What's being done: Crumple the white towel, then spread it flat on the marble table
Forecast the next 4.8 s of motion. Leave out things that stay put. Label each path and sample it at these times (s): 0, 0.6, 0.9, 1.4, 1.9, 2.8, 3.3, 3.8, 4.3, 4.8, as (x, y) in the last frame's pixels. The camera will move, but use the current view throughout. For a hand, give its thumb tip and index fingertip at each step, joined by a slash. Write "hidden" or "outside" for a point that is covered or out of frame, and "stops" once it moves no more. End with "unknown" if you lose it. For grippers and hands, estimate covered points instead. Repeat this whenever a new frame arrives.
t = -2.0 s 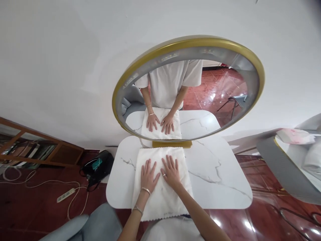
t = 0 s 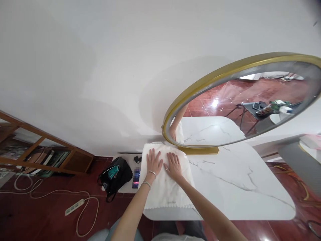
white towel: (167, 177) (162, 170) (161, 185) (167, 192) (161, 175) (211, 193) (203, 190) (178, 190) (208, 189) (223, 191)
left hand: (161, 160)/(161, 152) (156, 151)/(157, 144) (152, 164)/(152, 156) (160, 169)/(160, 159) (154, 170)/(152, 161) (201, 191)/(200, 178) (193, 189)/(193, 177) (167, 187)/(169, 176) (196, 186)/(195, 175) (196, 166)/(197, 162)
right hand: (166, 163)/(167, 153) (160, 151)/(159, 144) (157, 168)/(153, 158) (169, 189)/(167, 176) (164, 173)/(159, 164) (209, 201)/(208, 188) (201, 197)/(199, 184) (179, 196)/(176, 183) (209, 196)/(206, 183) (235, 172)/(227, 166)

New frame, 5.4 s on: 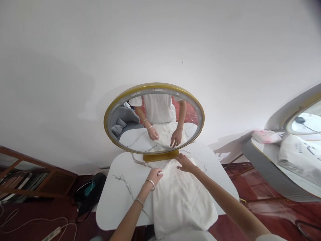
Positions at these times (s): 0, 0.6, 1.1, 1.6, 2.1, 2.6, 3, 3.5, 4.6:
white towel: (183, 197) (182, 200) (181, 201) (183, 195) (148, 153) (135, 129) (134, 128) (125, 126) (175, 118)
left hand: (161, 174)/(162, 174) (158, 173)/(158, 177) (154, 174)/(152, 177) (150, 168)/(149, 171) (113, 146)/(115, 145) (112, 122)/(103, 114) (107, 123)/(107, 121) (107, 118)/(108, 113) (189, 98)/(192, 95)
right hand: (177, 168)/(172, 160) (182, 170)/(179, 167) (192, 166)/(194, 169) (200, 160)/(203, 162) (176, 132)/(175, 132) (137, 126)/(128, 123) (130, 124)/(115, 121) (123, 119)/(118, 111) (195, 106)/(195, 99)

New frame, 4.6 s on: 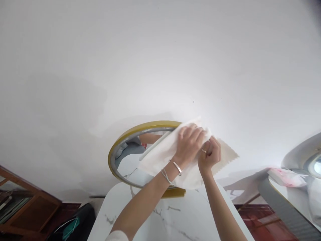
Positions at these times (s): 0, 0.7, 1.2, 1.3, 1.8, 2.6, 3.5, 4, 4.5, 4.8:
white towel: (187, 155) (190, 159) (177, 189) (173, 193) (162, 199) (129, 179) (148, 182) (156, 181) (146, 142) (161, 165)
left hand: (202, 136)/(205, 133) (206, 141)/(209, 137) (193, 186)/(201, 186) (186, 189)/(194, 190) (164, 198)/(172, 195) (123, 181)/(121, 180) (136, 185)/(134, 184) (147, 185)/(145, 183) (142, 140)/(138, 133) (157, 165)/(156, 160)
right hand: (207, 144)/(207, 137) (208, 149)/(211, 140) (191, 182)/(190, 181) (189, 185)/(188, 183) (172, 193)/(173, 190) (133, 183)/(129, 189) (148, 184)/(136, 185) (157, 184)/(147, 185) (154, 144)/(145, 139) (169, 167)/(160, 167)

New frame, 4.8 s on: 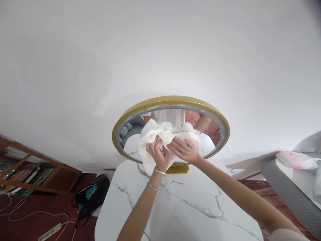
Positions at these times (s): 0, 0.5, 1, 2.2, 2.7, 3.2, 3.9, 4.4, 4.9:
white towel: (167, 146) (183, 162) (197, 120) (192, 187) (194, 190) (194, 191) (191, 194) (190, 198) (191, 200)
left hand: (163, 146)/(162, 141) (177, 164)/(176, 163) (192, 111)/(192, 107) (192, 197)/(193, 198) (183, 186)/(187, 184) (180, 185)/(180, 188) (166, 191)/(167, 193) (164, 195)/(165, 195) (163, 196)/(165, 197)
right hand: (175, 148)/(166, 148) (189, 164)/(181, 163) (201, 124)/(199, 115) (210, 206)/(206, 202) (210, 189)/(207, 185) (208, 189)/(205, 189) (206, 197)/(207, 197) (206, 202)/(206, 206) (210, 208)/(208, 207)

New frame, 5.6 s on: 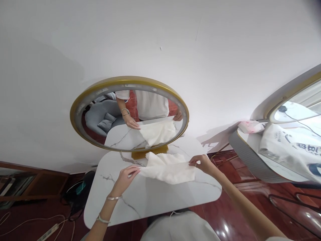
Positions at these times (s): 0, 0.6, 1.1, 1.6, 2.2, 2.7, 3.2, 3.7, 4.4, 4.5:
white towel: (168, 168) (161, 172) (186, 180) (185, 179) (188, 162) (191, 162) (195, 179) (191, 166) (193, 176) (194, 179)
left hand: (140, 170)/(141, 172) (125, 176)/(121, 177) (159, 158)/(161, 153) (180, 163)/(179, 156) (178, 143)/(178, 139) (186, 144)/(183, 137) (190, 161)/(186, 150) (186, 150)/(183, 141) (189, 178)/(183, 165) (185, 175)/(180, 164)
right hand: (189, 164)/(189, 165) (238, 168)/(225, 161) (198, 145)/(195, 142) (183, 164)/(181, 155) (180, 143)/(178, 138) (190, 146)/(189, 139) (197, 173)/(197, 161) (193, 164)/(193, 154) (195, 175)/(194, 164) (196, 181)/(194, 169)

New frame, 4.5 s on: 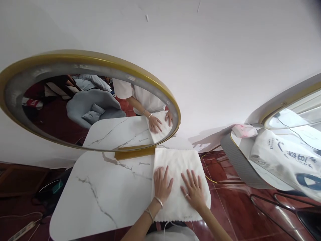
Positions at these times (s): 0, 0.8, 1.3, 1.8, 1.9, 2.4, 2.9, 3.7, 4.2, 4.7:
white towel: (181, 185) (180, 185) (162, 192) (121, 202) (116, 203) (148, 199) (124, 204) (101, 179) (96, 185) (92, 211)
left hand: (172, 180)/(168, 167) (180, 207)/(176, 183) (160, 223)/(158, 194) (115, 228)/(113, 201) (111, 228)/(109, 203) (141, 186)/(140, 174) (118, 186)/(118, 175) (101, 154)/(97, 149) (89, 164)/(85, 159) (74, 202)/(66, 196)
right hand: (182, 186)/(182, 174) (184, 185)/(183, 174) (162, 175)/(164, 164) (121, 182)/(123, 170) (118, 184)/(119, 172) (149, 180)/(151, 170) (131, 189)/(132, 177) (103, 159)/(106, 151) (91, 170)/(92, 160) outside/(72, 225)

